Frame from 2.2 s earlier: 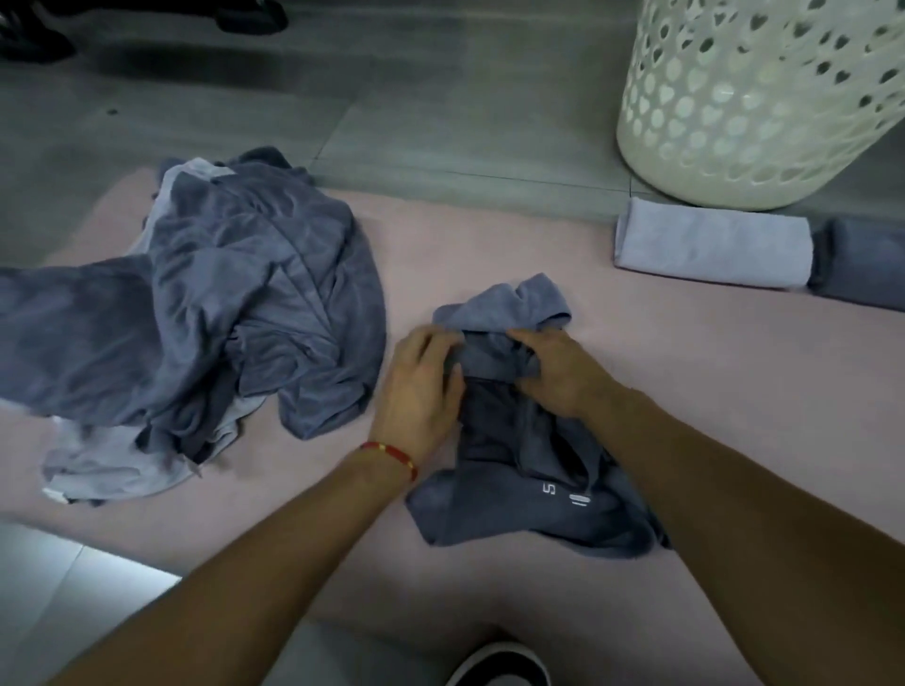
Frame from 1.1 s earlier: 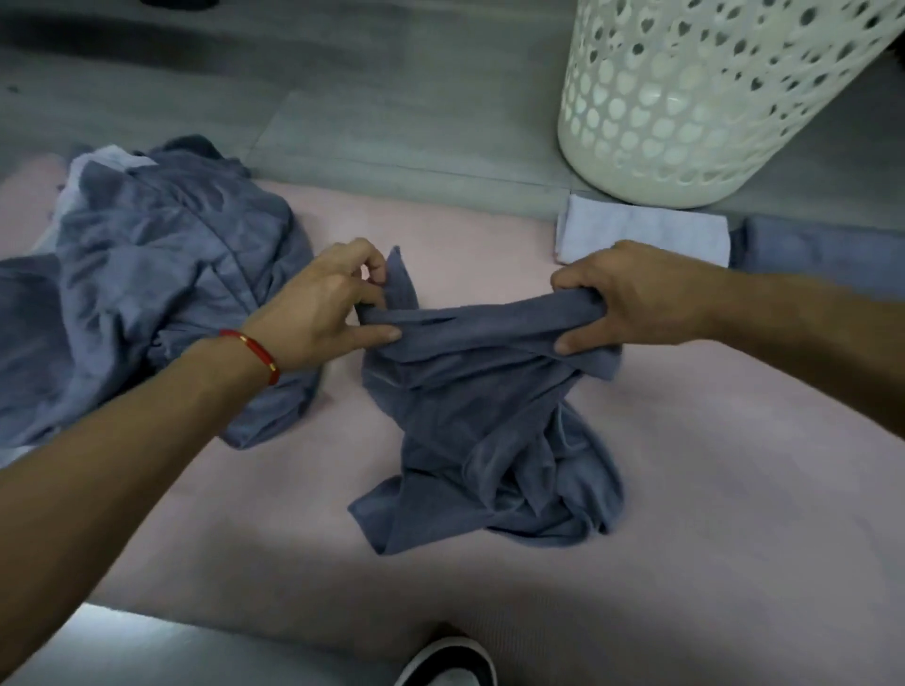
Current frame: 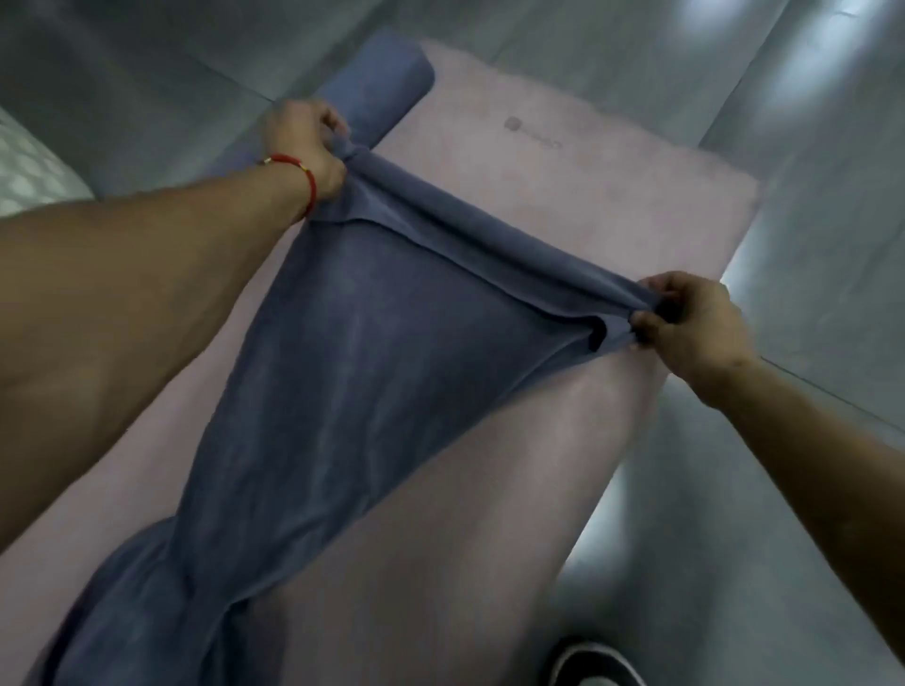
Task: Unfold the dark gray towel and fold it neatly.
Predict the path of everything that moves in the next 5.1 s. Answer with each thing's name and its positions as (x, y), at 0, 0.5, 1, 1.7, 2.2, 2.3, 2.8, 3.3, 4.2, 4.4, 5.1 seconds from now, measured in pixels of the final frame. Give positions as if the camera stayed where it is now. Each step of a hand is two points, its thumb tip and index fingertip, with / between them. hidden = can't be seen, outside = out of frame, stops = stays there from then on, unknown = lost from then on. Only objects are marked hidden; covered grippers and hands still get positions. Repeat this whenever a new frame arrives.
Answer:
dark gray towel with white logo: (325, 417) (379, 385) (327, 428) (226, 483) (316, 423) (304, 434) (296, 447) (307, 472) (346, 474) (353, 482) (355, 456)
left hand: (346, 168)/(342, 152) (428, 215)/(436, 176) outside/(190, 672) outside outside outside outside outside outside outside (36, 650)/(22, 627)
right hand: (641, 321)/(634, 303) (608, 297)/(608, 253) (318, 541)/(262, 526) outside (214, 658)/(144, 654) (201, 659)/(123, 657) outside/(154, 662) (296, 622)/(258, 623) (393, 626)/(394, 589) (417, 623)/(414, 599) (345, 614)/(337, 594)

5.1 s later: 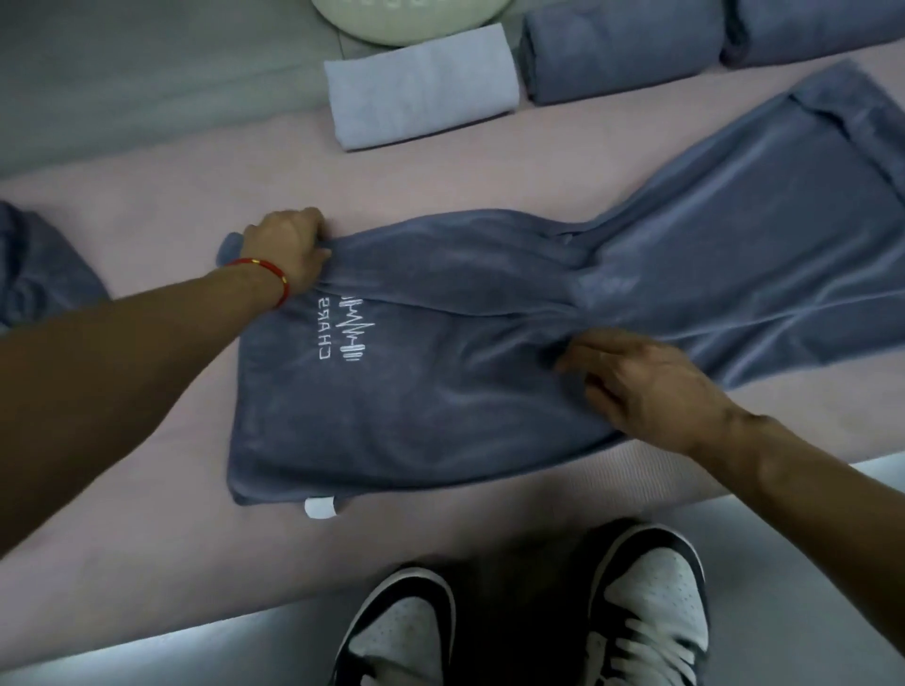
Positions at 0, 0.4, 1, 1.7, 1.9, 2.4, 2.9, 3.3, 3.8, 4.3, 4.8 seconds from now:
dark gray towel with white logo: (573, 304) (562, 295) (552, 369) (479, 325) (458, 322) (462, 351) (506, 326) (506, 326) (552, 302) (605, 322) (607, 316)
left hand: (321, 251)/(317, 232) (267, 183)/(273, 161) (251, 448)/(235, 439) (235, 473)/(209, 438) (213, 500)/(172, 471) (174, 524)/(151, 489) (390, 370)/(411, 313) (640, 235)/(642, 201) (565, 127)/(567, 114) (659, 204)/(657, 155) (663, 204)/(666, 153)
right hand: (588, 380)/(565, 369) (548, 348)/(531, 336) (441, 348)/(415, 337) (236, 191)/(216, 198) (199, 202)/(176, 200) (169, 263)/(150, 243) (567, 306)/(549, 269) (802, 211)/(792, 185) (809, 110)/(811, 96) (844, 86)/(852, 85) outside

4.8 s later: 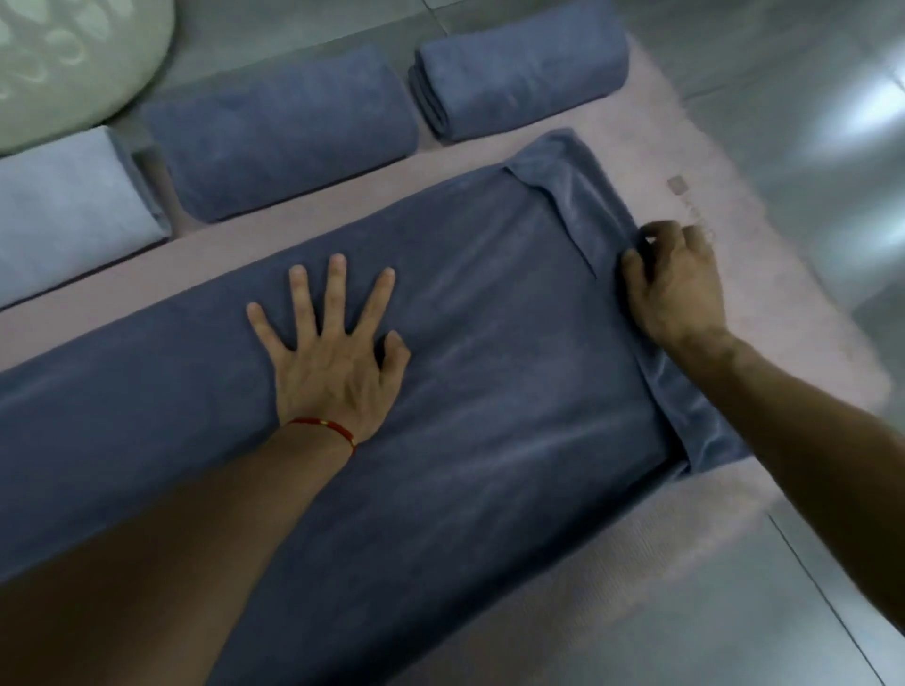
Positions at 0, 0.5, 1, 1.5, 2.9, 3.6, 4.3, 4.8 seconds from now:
dark gray towel with white logo: (382, 453) (311, 454) (267, 456) (388, 435) (384, 460) (277, 474) (215, 520) (122, 578)
left hand: (391, 331)/(378, 270) (428, 433)/(431, 360) (459, 626)/(486, 618) (529, 195)/(511, 171) (529, 305)/(538, 253) outside outside outside
right hand: (632, 254)/(649, 245) (707, 404)/(733, 384) (692, 484)/(718, 490) (716, 476)/(694, 509) (678, 423)/(732, 391) outside outside outside

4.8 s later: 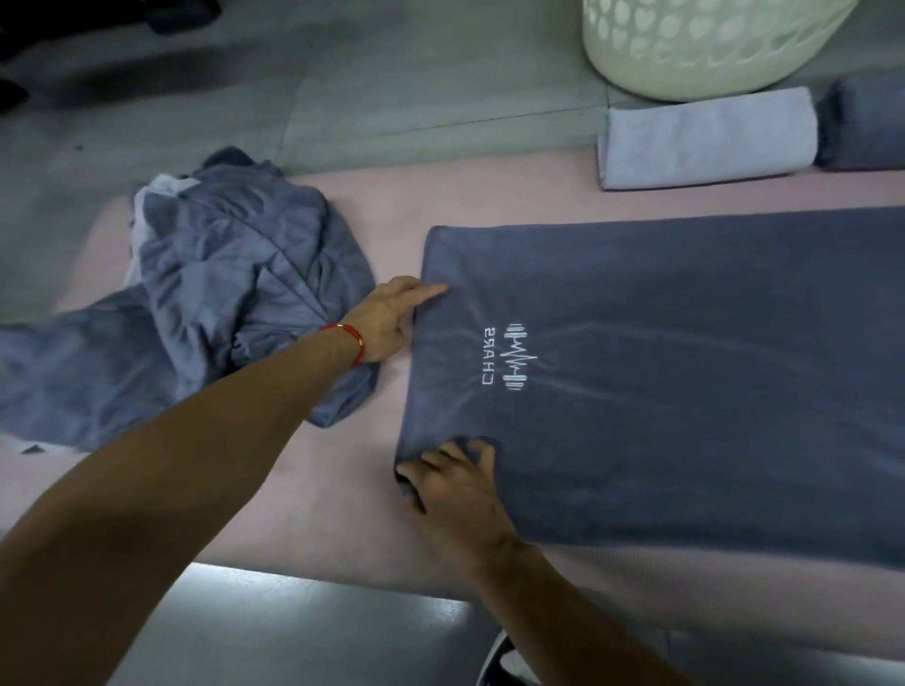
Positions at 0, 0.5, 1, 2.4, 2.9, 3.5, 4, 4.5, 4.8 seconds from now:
dark gray towel with white logo: (693, 375) (844, 376) outside outside outside outside outside outside outside
left hand: (384, 329)/(435, 284) (476, 271)/(470, 278) (657, 209)/(669, 208) outside outside outside outside outside outside
right hand: (414, 492)/(412, 490) (704, 418)/(708, 409) outside outside outside unknown

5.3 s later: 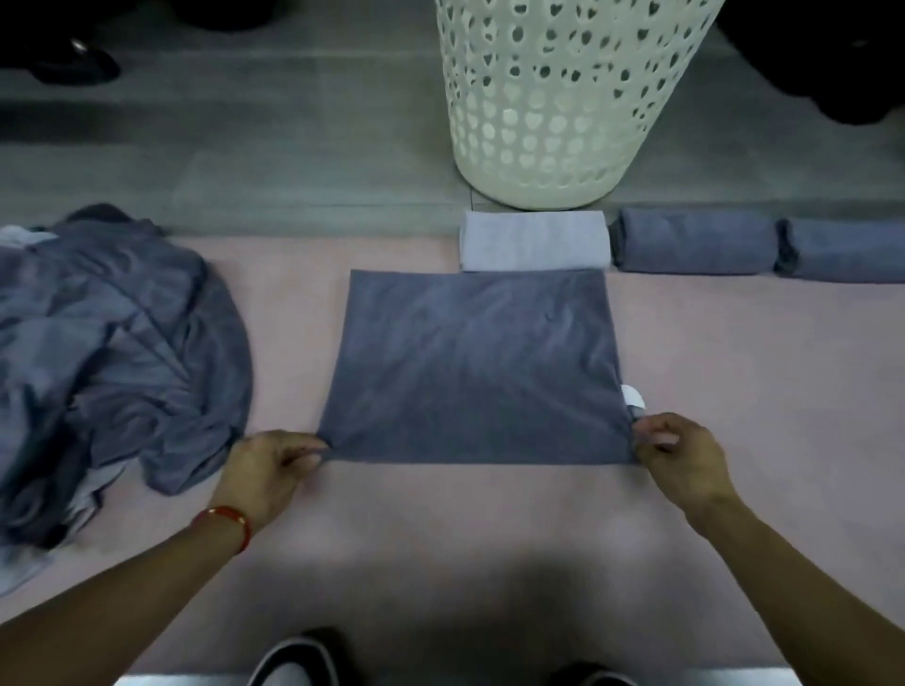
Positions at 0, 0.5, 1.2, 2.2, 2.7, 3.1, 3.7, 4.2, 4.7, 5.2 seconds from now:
dark gray towel with white logo: (477, 368) (482, 439) (484, 452) (482, 430) (480, 435) (478, 429) (479, 418) (481, 429) (480, 424) (481, 416)
left hand: (312, 463)/(322, 451) (290, 587)/(305, 588) (366, 290)/(364, 289) (351, 271)/(349, 273) (363, 277)/(357, 286) (362, 260)/(358, 267) (348, 238)/(345, 238) (358, 253)/(354, 262) (341, 258)/(350, 254) (307, 287)/(320, 280)
right hand: (637, 445)/(631, 435) (678, 593)/(663, 571) (589, 305)/(590, 307) (637, 281)/(633, 273) (605, 277)/(609, 281) (608, 263)/(611, 274) (615, 238)/(614, 239) (600, 251)/(603, 239) (609, 250)/(609, 248) (645, 288)/(636, 286)

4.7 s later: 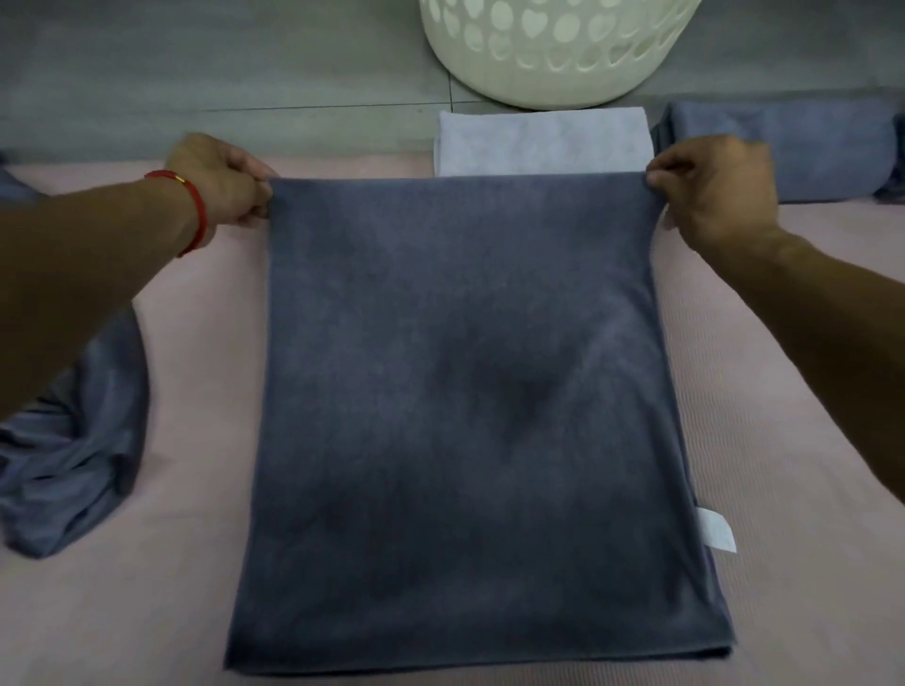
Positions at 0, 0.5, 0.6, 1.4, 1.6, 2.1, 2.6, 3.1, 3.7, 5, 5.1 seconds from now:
dark gray towel with white logo: (470, 417) (470, 428) (468, 469) (472, 526) (473, 530) (476, 501) (479, 496) (480, 501) (472, 490) (370, 578) (355, 573)
left hand: (261, 193)/(274, 186) (188, 253)/(200, 241) (170, 328)/(189, 320) outside/(237, 676) (237, 554)/(242, 521) (269, 403)/(256, 408) (278, 395)/(265, 367) (437, 494)/(429, 405) (419, 586)/(428, 496) (372, 494)/(418, 485) (319, 490)/(364, 485)
right hand: (657, 171)/(655, 168) (721, 237)/(710, 235) (748, 300)/(739, 292) (737, 671)/(726, 650) (716, 543)/(715, 525) (659, 399)/(672, 392) (664, 379)/(682, 353) (490, 463)/(500, 386) (661, 464)/(705, 437) (391, 501)/(394, 491) (316, 546)/(316, 531)

